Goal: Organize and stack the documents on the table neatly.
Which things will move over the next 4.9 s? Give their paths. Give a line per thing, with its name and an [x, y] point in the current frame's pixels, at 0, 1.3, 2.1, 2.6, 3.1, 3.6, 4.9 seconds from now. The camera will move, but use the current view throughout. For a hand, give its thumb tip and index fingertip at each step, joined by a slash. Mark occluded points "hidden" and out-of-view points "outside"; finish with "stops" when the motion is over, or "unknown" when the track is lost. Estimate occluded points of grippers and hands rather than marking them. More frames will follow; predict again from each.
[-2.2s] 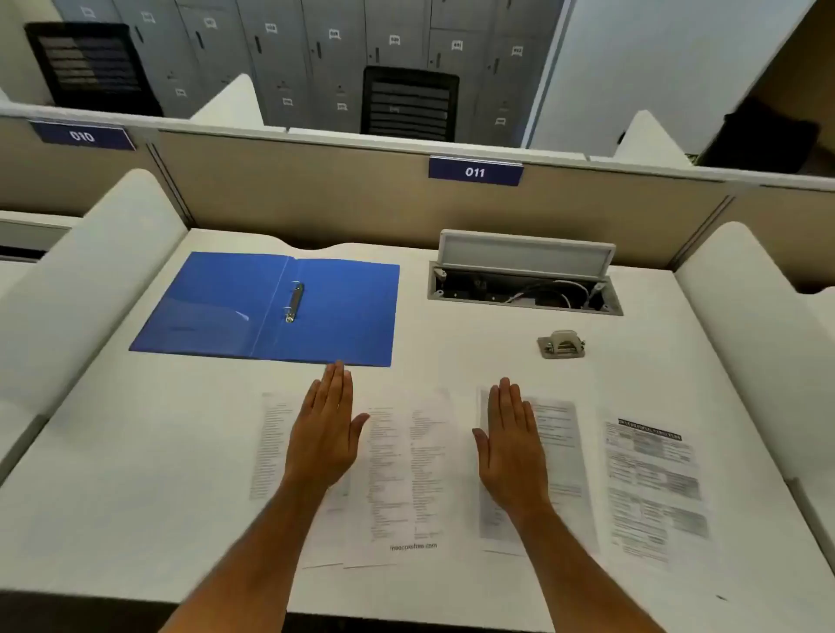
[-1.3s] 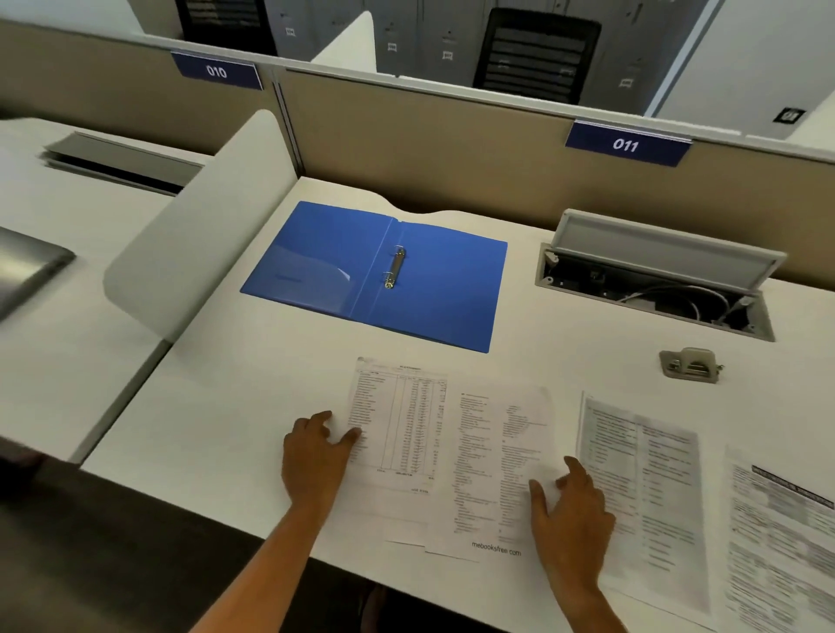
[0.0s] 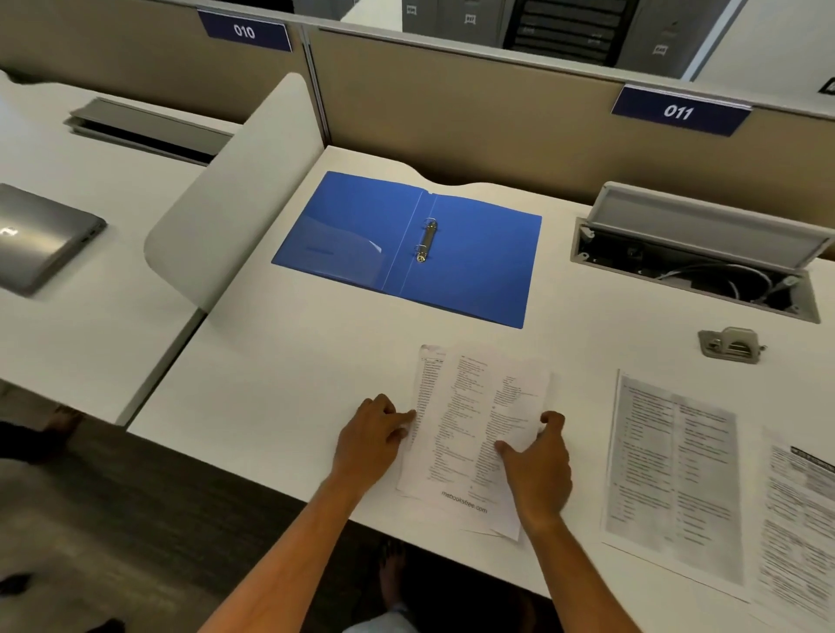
gray two-column printed sheet: [676, 475] [628, 455] [623, 448] [621, 452] [600, 458] [540, 412] [523, 443]
white sheet with text lists: [480, 437] [519, 437] [516, 437] [517, 439] [511, 437] [511, 504] hidden
left hand: [403, 428]/[411, 410] [469, 424]/[458, 399] [467, 422]/[455, 398] [468, 422]/[456, 398] [468, 423]/[456, 399] [465, 419]/[467, 424] [518, 433]/[481, 408]
right hand: [494, 444]/[535, 421] [681, 493]/[711, 496] [620, 481]/[692, 480] [608, 483]/[676, 483] [630, 479]/[651, 493] [610, 466]/[640, 472] [790, 594]/outside

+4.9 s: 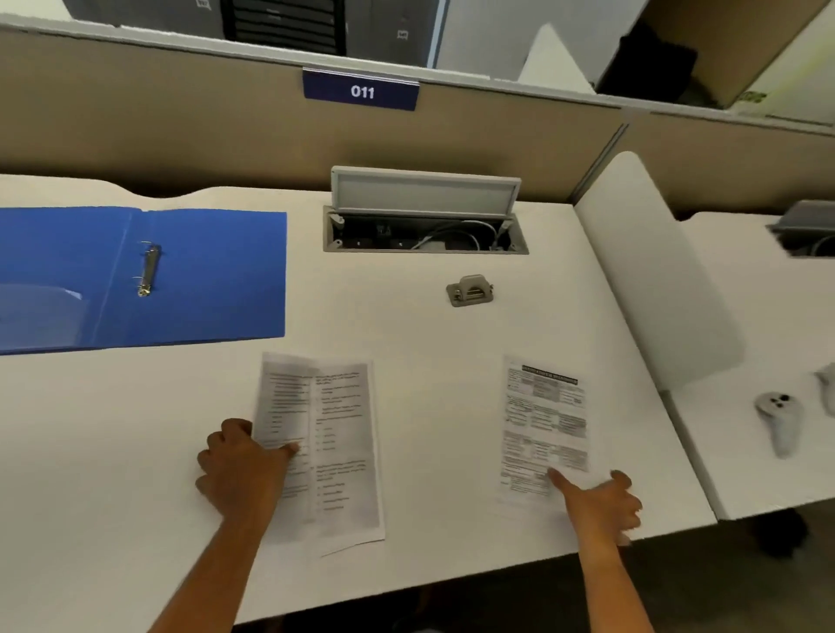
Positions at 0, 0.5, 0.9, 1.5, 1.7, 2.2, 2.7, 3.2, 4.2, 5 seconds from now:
printed sheet with black heading: [544, 437] [542, 429] [514, 422] [378, 446] [371, 441] [364, 415] [387, 387] [384, 423] [385, 409] [381, 409]
gray two-column printed sheet: [317, 450] [352, 441] [377, 444] hidden hidden hidden hidden hidden hidden hidden
left hand: [297, 447]/[250, 438] [342, 435]/[287, 401] [345, 438]/[324, 418] [306, 418]/[330, 422] [330, 432]/[327, 424] [333, 400]/[337, 382] [278, 390]/[284, 368] [326, 446]/[314, 438] [316, 379]/[322, 378] [347, 410]/[344, 410]
right hand: [542, 479]/[606, 481] [558, 460]/[569, 450] [540, 432]/[539, 408] [405, 449]/[413, 426] [399, 453]/[407, 430] [431, 471]/[411, 484] [451, 422]/[456, 393] [443, 435]/[443, 413] [432, 411]/[424, 381] [406, 412]/[409, 403]

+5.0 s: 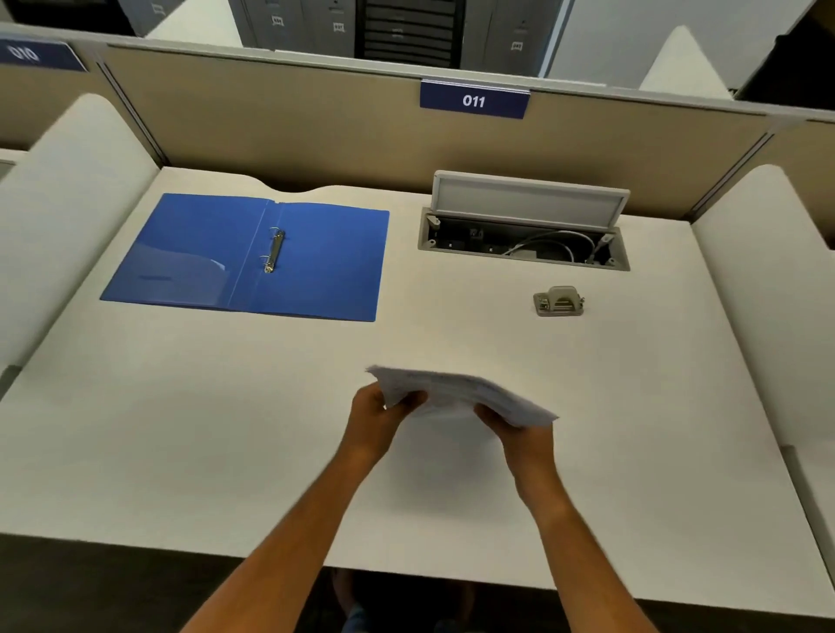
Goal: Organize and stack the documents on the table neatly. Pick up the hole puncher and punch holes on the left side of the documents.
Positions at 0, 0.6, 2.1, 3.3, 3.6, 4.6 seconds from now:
gray metal hole punch: [558, 301] [558, 301] [558, 301] [564, 301] [569, 297] [535, 337]
printed sheet with black heading: [454, 398] [447, 392] [442, 431] [656, 403] [646, 399] [607, 379]
left hand: [422, 394]/[419, 393] [423, 399]/[418, 384] [382, 381]/[392, 384] [564, 288]/[547, 277] [567, 293]/[555, 293] [545, 330]/[538, 329]
right hand: [477, 406]/[482, 397] [477, 414]/[485, 438] [484, 431]/[483, 416] [694, 418]/[689, 421] [687, 408]/[685, 405] [658, 370]/[646, 363]

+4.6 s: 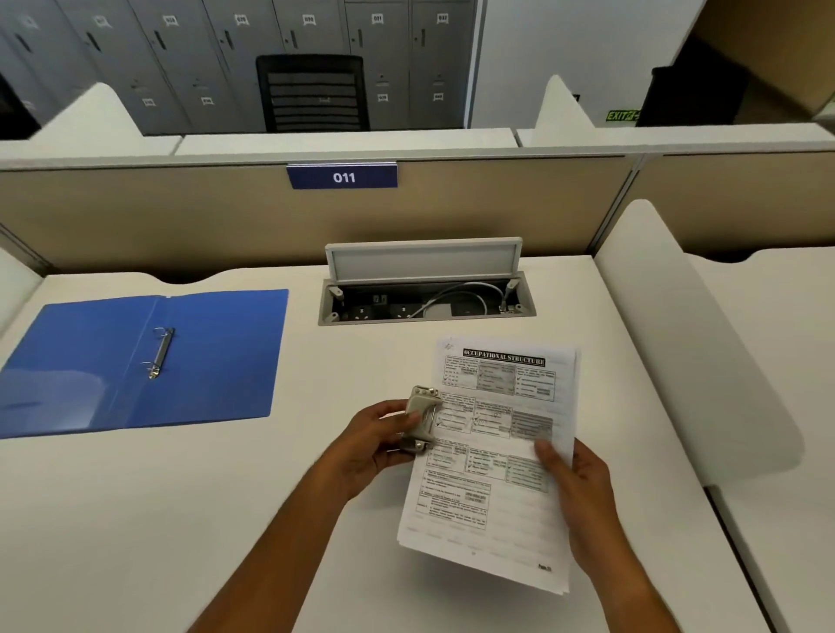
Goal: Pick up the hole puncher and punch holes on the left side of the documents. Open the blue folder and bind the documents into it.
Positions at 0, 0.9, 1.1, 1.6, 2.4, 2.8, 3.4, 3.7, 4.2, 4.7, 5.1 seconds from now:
blue ring binder: [141, 362] [141, 362] [141, 362] [141, 362] [141, 362] [141, 362] [152, 397] [159, 417] [150, 473] [158, 470] [157, 470]
gray metal hole punch: [420, 419] [376, 428] [371, 426] [309, 463] [292, 507] stops
printed sheet with black heading: [493, 459] [449, 456] [446, 459] [461, 462] hidden hidden hidden [268, 443] [259, 473] [264, 492] [267, 491]
left hand: [420, 416]/[422, 409] [373, 428]/[378, 422] [369, 425]/[378, 425] [310, 459]/[309, 453] unknown
right hand: [540, 443]/[532, 434] [491, 438]/[481, 430] [489, 439]/[479, 431] [503, 445]/[494, 436] unknown

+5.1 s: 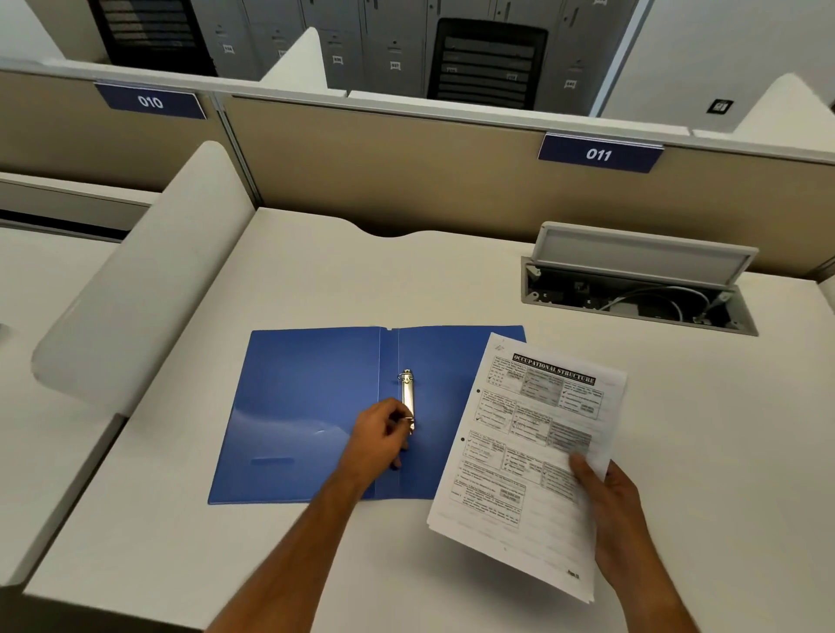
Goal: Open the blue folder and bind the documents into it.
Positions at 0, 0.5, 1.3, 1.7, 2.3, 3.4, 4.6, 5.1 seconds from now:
printed sheet with black heading: [528, 459] [548, 464] [500, 431] [462, 411] [468, 402] stops
left hand: [405, 420]/[407, 420] [419, 419]/[416, 418] [353, 424]/[342, 403] [276, 432]/[278, 427] [241, 451]/[211, 450] [277, 454]/[213, 451] [418, 394]/[406, 394] [415, 380]/[413, 385]
right hand: [573, 456]/[566, 443] [590, 460]/[581, 448] [539, 416]/[532, 408] [492, 391]/[489, 382] [496, 377]/[490, 372] [498, 367]/[494, 362] [498, 377]/[493, 372] [495, 374]/[489, 368]

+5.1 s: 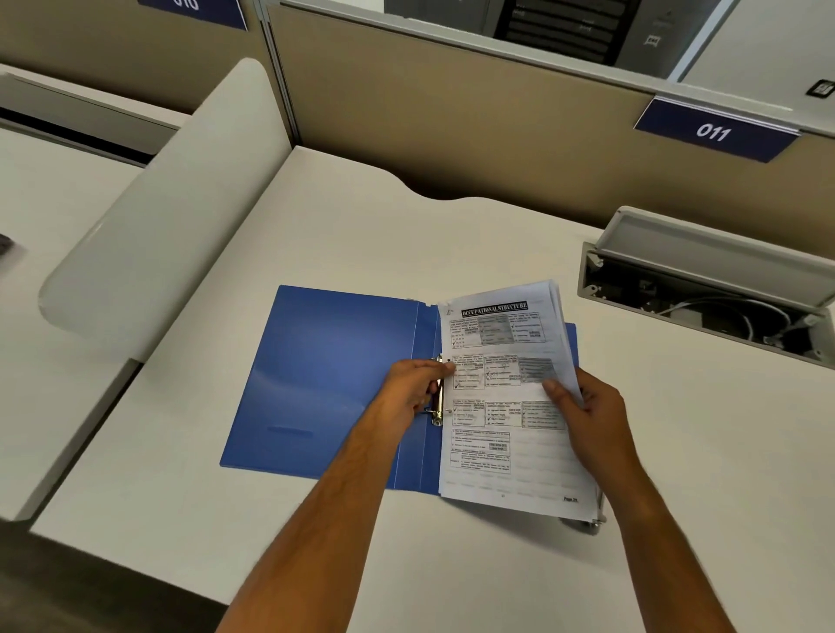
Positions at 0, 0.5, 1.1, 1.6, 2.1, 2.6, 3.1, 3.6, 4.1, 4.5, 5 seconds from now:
left hand: [452, 369]/[448, 373] [448, 367]/[448, 373] [443, 367]/[443, 375] [445, 361]/[445, 367] [426, 357]/[428, 342] [439, 367]/[438, 349] [434, 364]/[434, 356] [442, 365]/[437, 352] [430, 359]/[429, 356] [439, 351]/[437, 352] [444, 451]/[439, 447]
right hand: [549, 381]/[543, 374] [552, 380]/[546, 371] [544, 367]/[536, 362] [555, 381]/[548, 373] [550, 368]/[543, 361] [555, 376]/[550, 369] [547, 388]/[547, 380] [551, 388]/[577, 378] [453, 359]/[452, 358] [448, 353]/[447, 357] [563, 430]/[574, 422]

